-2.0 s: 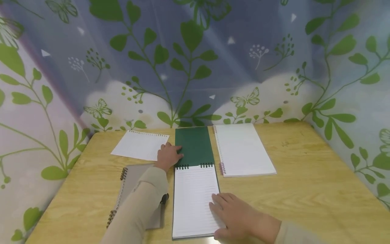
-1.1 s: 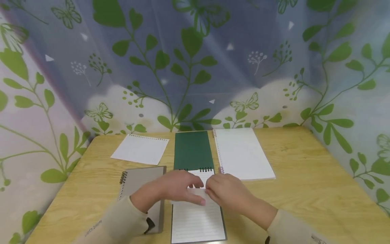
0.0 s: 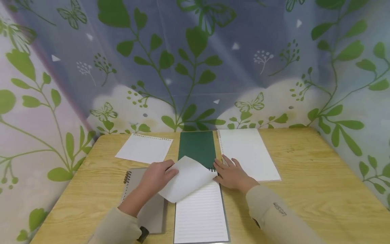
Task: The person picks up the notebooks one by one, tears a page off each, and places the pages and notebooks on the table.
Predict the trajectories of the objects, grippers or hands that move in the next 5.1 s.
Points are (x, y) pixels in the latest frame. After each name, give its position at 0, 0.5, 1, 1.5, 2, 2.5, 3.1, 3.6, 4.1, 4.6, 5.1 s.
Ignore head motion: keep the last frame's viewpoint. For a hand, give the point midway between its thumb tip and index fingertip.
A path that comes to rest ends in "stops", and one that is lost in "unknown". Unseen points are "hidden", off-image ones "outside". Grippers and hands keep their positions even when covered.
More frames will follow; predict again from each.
lined page with top perforations: (187, 179) (181, 187) (180, 188) (179, 188) (177, 188) (164, 183) (160, 183) (156, 182) (157, 178) (153, 177) (147, 174)
left hand: (177, 169) (168, 183) (166, 183) (164, 184) (161, 184) (147, 185) (142, 185) (139, 180) (138, 177) (133, 174) (127, 173)

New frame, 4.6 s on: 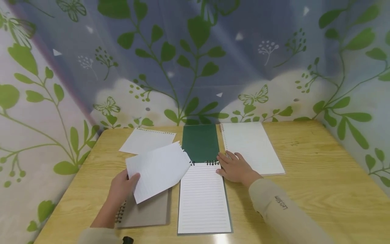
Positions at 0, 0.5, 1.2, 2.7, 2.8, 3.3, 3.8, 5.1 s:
lined page with top perforations: (157, 171) (150, 168) (145, 161) (109, 182) (108, 185) (103, 188) stops
left hand: (137, 168) (131, 168) (123, 162) (107, 204) (107, 208) (132, 173) (179, 148) (184, 147)

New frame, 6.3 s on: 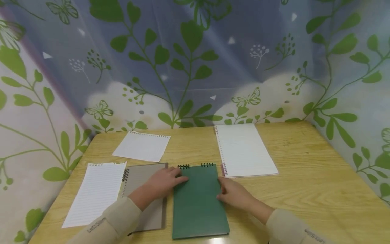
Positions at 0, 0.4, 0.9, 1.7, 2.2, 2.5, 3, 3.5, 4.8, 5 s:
green spiral notebook: (199, 201) (201, 201) (213, 205) stops
white spiral notebook with translucent cover: (244, 149) (244, 149) (244, 149) (247, 150) (248, 147) (252, 148) (259, 168) (260, 185) (258, 189) (259, 189)
left hand: (182, 177) (190, 181) (222, 163) (225, 150) (229, 152) (232, 152) (238, 174) (234, 190) (231, 197) (231, 186)
right hand: (217, 183) (217, 183) (265, 154) (267, 157) (270, 156) (273, 155) (282, 170) (283, 183) (282, 183) (283, 178)

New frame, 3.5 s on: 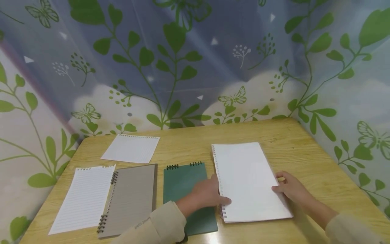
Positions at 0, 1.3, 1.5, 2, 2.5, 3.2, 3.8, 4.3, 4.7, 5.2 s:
white spiral notebook with translucent cover: (248, 182) (246, 186) (247, 185) (248, 188) (247, 190) (240, 185) stops
left hand: (222, 187) (219, 194) (220, 184) (227, 159) (218, 157) (177, 170) (165, 186) (165, 188) (165, 187) (183, 169)
right hand: (270, 179) (268, 179) (268, 173) (241, 153) (218, 156) (250, 155) (248, 153) (247, 154) (246, 154) (248, 142)

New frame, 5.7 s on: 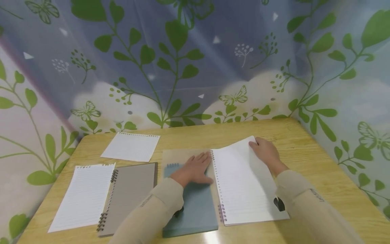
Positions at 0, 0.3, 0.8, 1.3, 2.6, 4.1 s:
green spiral notebook: (195, 203) (195, 203) (193, 209) (193, 213) stops
large white page with side perforations: (246, 182) (246, 183) (245, 184) (245, 184) (245, 186) (254, 191)
right hand: (249, 142) (254, 147) (254, 148) (254, 150) (256, 159) (274, 189)

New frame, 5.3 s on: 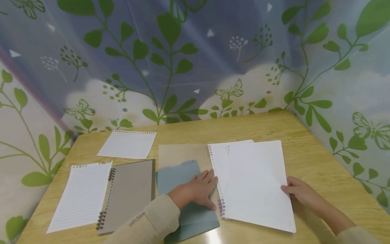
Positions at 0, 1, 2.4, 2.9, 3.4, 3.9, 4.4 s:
white spiral notebook with translucent cover: (219, 178) (219, 178) (219, 178) (219, 178) (219, 178) (219, 178) (240, 181)
large white page with side perforations: (257, 184) (260, 182) hidden hidden (299, 170) stops

